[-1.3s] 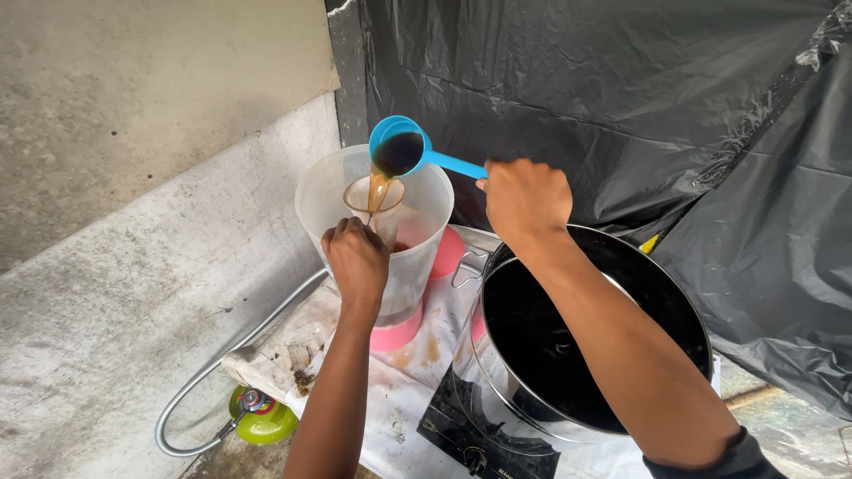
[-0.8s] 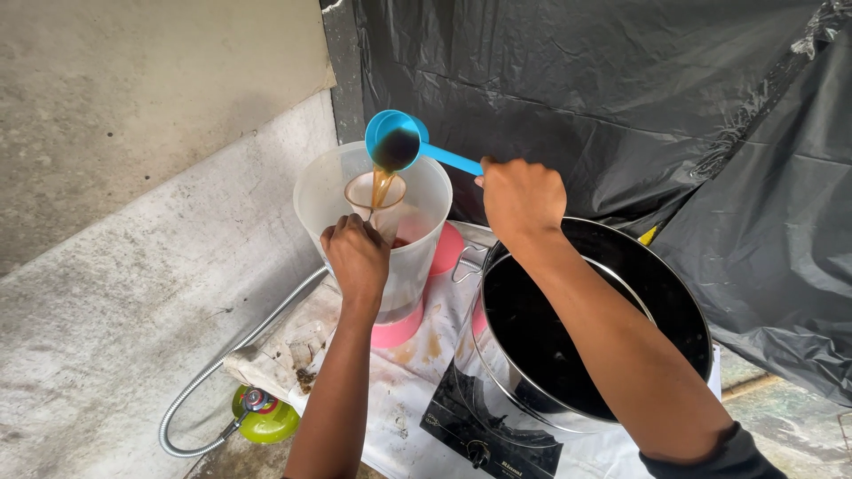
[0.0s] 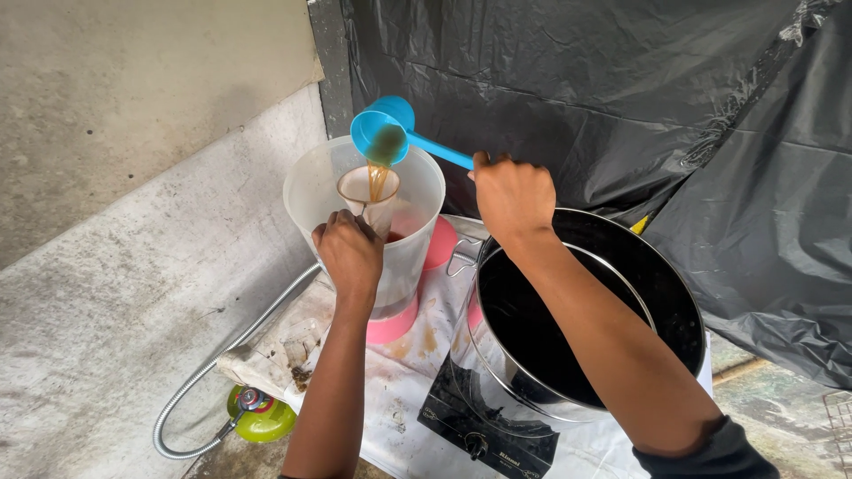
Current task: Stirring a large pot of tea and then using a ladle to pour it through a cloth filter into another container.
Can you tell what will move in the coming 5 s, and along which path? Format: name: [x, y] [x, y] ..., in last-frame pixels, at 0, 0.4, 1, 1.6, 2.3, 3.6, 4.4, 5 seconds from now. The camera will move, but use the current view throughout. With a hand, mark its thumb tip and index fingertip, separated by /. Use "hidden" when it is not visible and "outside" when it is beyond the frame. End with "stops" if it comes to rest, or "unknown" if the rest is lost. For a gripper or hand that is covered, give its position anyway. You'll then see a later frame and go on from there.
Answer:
blue plastic ladle: [406, 136] [400, 126] [472, 138] [601, 272] [558, 308] [580, 297] [574, 290] [579, 235]
right hand: [496, 174]/[485, 169] [492, 172]/[484, 162] [554, 212]/[559, 201] [709, 316]/[707, 317] [629, 344]/[622, 352] [660, 330]/[668, 324] [662, 330]/[670, 346] [702, 284]/[708, 293]

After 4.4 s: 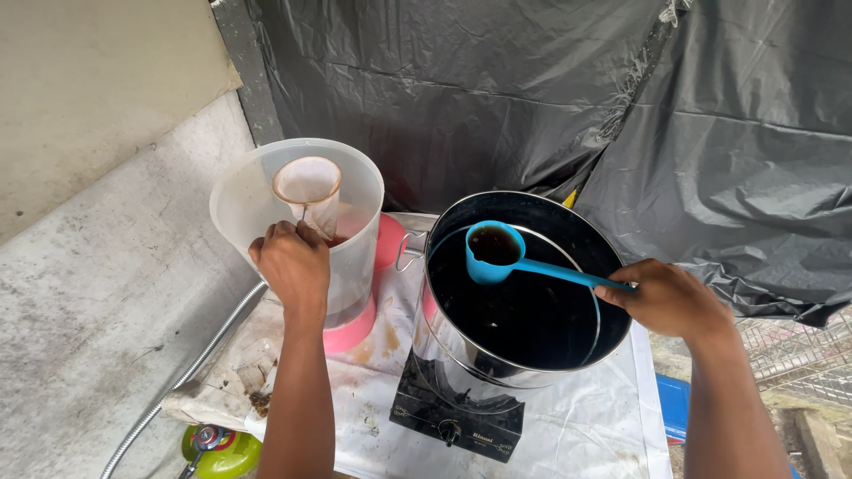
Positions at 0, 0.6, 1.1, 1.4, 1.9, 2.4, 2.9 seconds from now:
blue plastic ladle: [518, 263] [515, 211] [422, 157] [361, 144] [341, 138] stops
right hand: [597, 287]/[606, 300] [623, 239]/[630, 247] [519, 159]/[528, 168] [444, 149]/[457, 138] [421, 151]/[423, 141] [419, 158]/[423, 144] [419, 164]/[423, 150]

